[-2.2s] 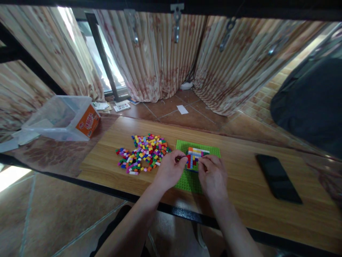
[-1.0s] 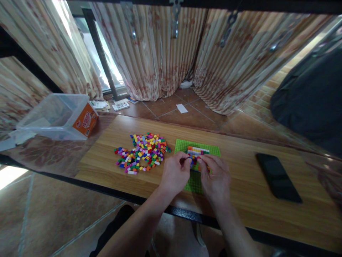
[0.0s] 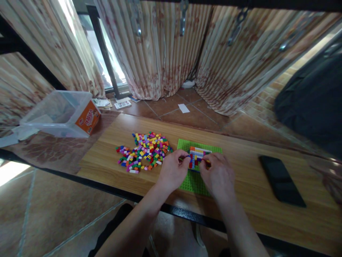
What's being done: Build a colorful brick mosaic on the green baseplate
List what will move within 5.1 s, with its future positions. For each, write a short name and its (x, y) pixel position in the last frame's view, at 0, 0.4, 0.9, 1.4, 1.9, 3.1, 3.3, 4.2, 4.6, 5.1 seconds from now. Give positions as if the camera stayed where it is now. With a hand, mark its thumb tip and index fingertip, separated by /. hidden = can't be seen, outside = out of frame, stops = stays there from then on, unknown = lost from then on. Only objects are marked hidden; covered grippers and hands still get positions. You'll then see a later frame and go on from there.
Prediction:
purple brick: (204, 157) (203, 154) (205, 152) (206, 152) (206, 152) (208, 152) stops
blue brick: (189, 156) (189, 157) (189, 156) (188, 156) (188, 156) (197, 157) (206, 156) (200, 159) stops
left hand: (189, 158)/(191, 161) (188, 158)/(191, 161) (188, 158)/(192, 161) (188, 159)/(191, 161) (187, 157)/(191, 159) (194, 160)/(196, 159) (186, 157)/(189, 156) (190, 161)/(193, 161) (189, 162)/(193, 163) (183, 156)/(186, 156)
right hand: (205, 161)/(201, 162) (204, 160)/(200, 160) (205, 157)/(204, 156) (205, 156)/(204, 156) (206, 156)/(203, 156) (202, 158)/(199, 158) (209, 157)/(206, 157) (204, 159)/(201, 161) (204, 159)/(200, 161) (226, 154)/(227, 153)

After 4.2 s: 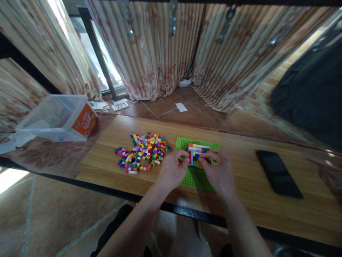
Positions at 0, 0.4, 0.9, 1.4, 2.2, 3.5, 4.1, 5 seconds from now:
white brick: hidden hidden hidden hidden (157, 164) (177, 159) (202, 159) (200, 161)
left hand: (187, 159)/(191, 159) (187, 160)/(191, 161) (180, 154)/(184, 154) (178, 153)/(182, 152) (133, 134)/(134, 136) (177, 155)/(175, 160) (171, 151)/(172, 151) (169, 151)/(173, 151)
right hand: (202, 157)/(199, 159) (202, 156)/(198, 159) (223, 151)/(224, 150) (212, 152)/(211, 152) (160, 167)/(159, 164) (178, 160)/(176, 160) (204, 161)/(202, 161) (203, 161)/(201, 162)

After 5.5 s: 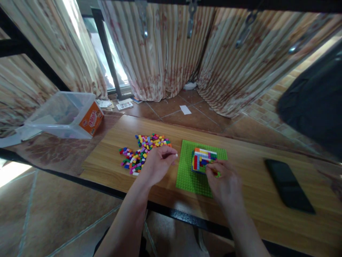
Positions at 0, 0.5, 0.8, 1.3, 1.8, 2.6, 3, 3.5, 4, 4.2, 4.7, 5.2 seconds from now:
pale pink brick: (176, 155) (193, 163) (196, 165) (205, 165) (205, 165) (205, 166) (206, 166) (206, 166) (206, 166) (206, 166) hidden hidden
orange brick: hidden hidden hidden hidden hidden hidden hidden (154, 172) (154, 172) (155, 171) (177, 158) (183, 160)
left hand: (179, 156)/(179, 157) (194, 166)/(196, 165) (196, 167)/(198, 167) (189, 163)/(193, 166) (188, 163)/(192, 165) (185, 162)/(189, 164) (182, 159)/(186, 161) (145, 136)/(145, 137) (141, 138)/(141, 138) (140, 138)/(139, 137) (173, 158)/(176, 156) (182, 161)/(186, 161)
right hand: (210, 166)/(207, 169) (198, 167)/(196, 163) (200, 166)/(197, 165) (207, 165)/(205, 166) (207, 165)/(205, 166) (207, 164)/(204, 168) (222, 161)/(220, 159) (170, 178)/(165, 176) (155, 173)/(151, 170) (154, 172)/(151, 173) (177, 158)/(175, 156) (184, 162)/(182, 161)

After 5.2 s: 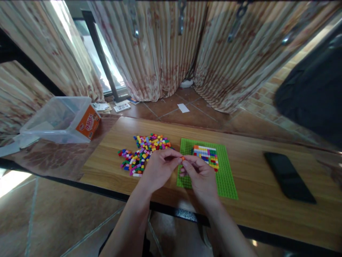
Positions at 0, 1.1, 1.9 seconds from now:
orange brick: (183, 158) (207, 163) (207, 164)
left hand: (182, 160)/(185, 160) (193, 160)/(193, 157) (190, 160)/(190, 158)
right hand: (183, 161)/(182, 160) (211, 167)/(206, 164) (209, 164)/(207, 163)

